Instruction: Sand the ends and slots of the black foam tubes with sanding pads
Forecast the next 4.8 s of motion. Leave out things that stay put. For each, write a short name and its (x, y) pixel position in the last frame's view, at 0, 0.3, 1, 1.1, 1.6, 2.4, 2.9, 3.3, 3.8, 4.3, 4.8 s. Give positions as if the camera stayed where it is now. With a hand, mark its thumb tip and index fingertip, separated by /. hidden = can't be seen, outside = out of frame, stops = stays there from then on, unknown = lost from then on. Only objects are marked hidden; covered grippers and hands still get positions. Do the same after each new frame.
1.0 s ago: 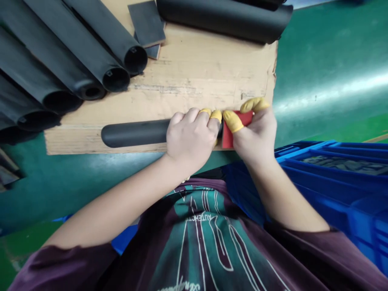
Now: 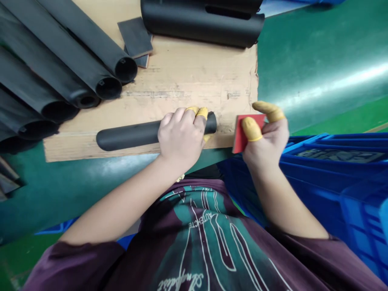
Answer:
red and black sanding pad: (247, 133) (223, 132) (250, 133) (246, 130) (206, 117) (194, 117) (211, 119) (196, 125) (212, 106) (206, 113) (203, 103)
left hand: (202, 133)/(204, 127) (187, 135)/(183, 113) (188, 133)/(183, 118) (188, 132)/(182, 115) (187, 134)/(184, 123) (180, 129)/(184, 124) (184, 132)/(184, 123) (180, 129)/(181, 123) (182, 129)/(180, 119) stops
right hand: (238, 124)/(247, 112) (216, 130)/(225, 103) (272, 105)/(213, 115) (265, 102)/(210, 113) (195, 127)/(198, 118) (192, 131)/(191, 120) (200, 126)/(196, 115) (196, 125)/(193, 113) (198, 124)/(195, 111) (201, 120)/(199, 110) (197, 115)/(199, 111)

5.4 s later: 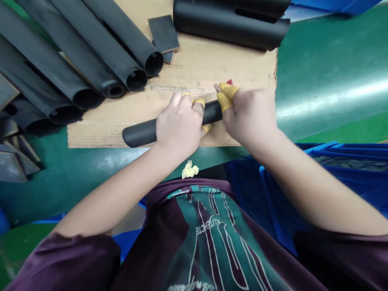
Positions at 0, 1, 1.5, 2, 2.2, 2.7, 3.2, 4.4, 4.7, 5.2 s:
red and black sanding pad: (225, 87) (240, 123) (216, 115) (218, 115) (222, 99) (224, 96) (222, 98) (219, 106) (225, 96) (224, 98)
right hand: (217, 111)/(216, 106) (230, 136)/(226, 124) (216, 115)/(215, 108) (216, 117)/(213, 110) (213, 117)/(211, 114) (216, 113)/(214, 110) (215, 116)/(217, 117) stops

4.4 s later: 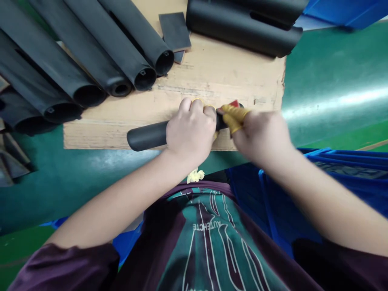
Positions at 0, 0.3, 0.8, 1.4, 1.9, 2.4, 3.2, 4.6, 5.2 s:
dull black foam tube: (187, 129) (186, 126) (185, 125) (187, 125) (190, 123) (192, 121) (189, 123) stops
red and black sanding pad: (229, 108) (236, 98) (235, 99) (276, 108) (260, 117) (225, 109) (222, 119) (222, 117) (270, 102)
right hand: (227, 118)/(224, 115) (227, 118)/(224, 116) (226, 119)/(225, 116) (274, 100)/(262, 112) (262, 118)/(247, 104) (222, 127)/(216, 116) (226, 122)/(219, 109) (220, 120)/(217, 113) (304, 79)/(243, 96)

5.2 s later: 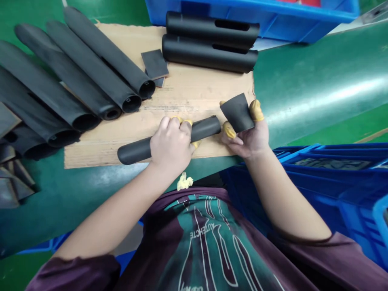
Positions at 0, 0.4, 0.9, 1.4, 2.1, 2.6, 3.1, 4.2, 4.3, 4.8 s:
dull black foam tube: (170, 140) (167, 141) (173, 141) (29, 84) (61, 85) (55, 84) (48, 82) stops
black slotted foam tube: (209, 55) (209, 55) (209, 55) (209, 55) (209, 55) (209, 55) (209, 55) (199, 113) (192, 132) (175, 140)
red and black sanding pad: (237, 113) (243, 116) (249, 120) (249, 127) (248, 126) (248, 124) (250, 114) (271, 123) (274, 128) (255, 130)
left hand: (192, 139)/(189, 130) (191, 142)/(188, 127) (185, 147)/(186, 136) (40, 119)/(73, 98) (44, 101)/(82, 94) (36, 96)/(74, 91) unknown
right hand: (256, 95)/(216, 110) (271, 99)/(218, 105) (278, 103)/(228, 113) (279, 112)/(228, 118) (276, 111)/(227, 116) (277, 107)/(228, 116) (279, 99)/(230, 109) (304, 118)/(259, 136) (299, 128)/(261, 142) (265, 147)/(252, 126)

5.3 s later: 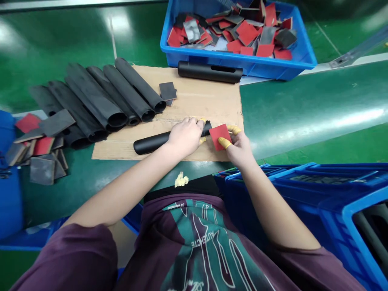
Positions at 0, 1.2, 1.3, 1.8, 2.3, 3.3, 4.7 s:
red and black sanding pad: (220, 137) (221, 139) (219, 131) (220, 137) (225, 131) (222, 138) (235, 125)
right hand: (215, 137)/(219, 130) (211, 127)/(215, 128) (210, 125)/(214, 127) (210, 126)/(214, 126) (217, 124)/(222, 122) (209, 129)/(218, 130) (227, 117)/(233, 118)

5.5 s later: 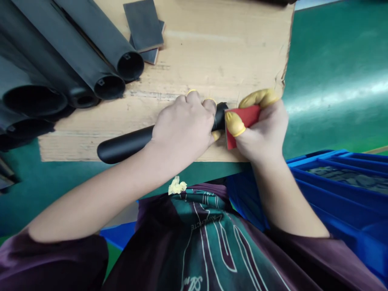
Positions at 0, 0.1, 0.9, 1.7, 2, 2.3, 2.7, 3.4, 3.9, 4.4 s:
black slotted foam tube: (162, 134) (164, 133) (167, 133) (165, 141) (158, 141) (159, 144) (165, 149) (104, 188) (160, 168) (156, 146)
red and black sanding pad: (241, 125) (244, 132) (239, 126) (320, 164) (289, 162) (293, 148) (280, 157) (273, 176) (287, 180) (258, 142)
left hand: (210, 131)/(205, 112) (210, 131)/(205, 113) (210, 132)/(207, 111) (176, 152)/(159, 129) (170, 153)/(151, 124) (156, 160)/(144, 136) (143, 171)/(123, 143) (23, 238)/(36, 156) (209, 150)/(206, 121) (198, 128)/(201, 99)
right hand: (224, 114)/(238, 111) (230, 121)/(243, 117) (221, 108)/(236, 104) outside/(289, 109) (351, 151)/(276, 132) (302, 151)/(262, 137) (286, 165)/(266, 153) unknown

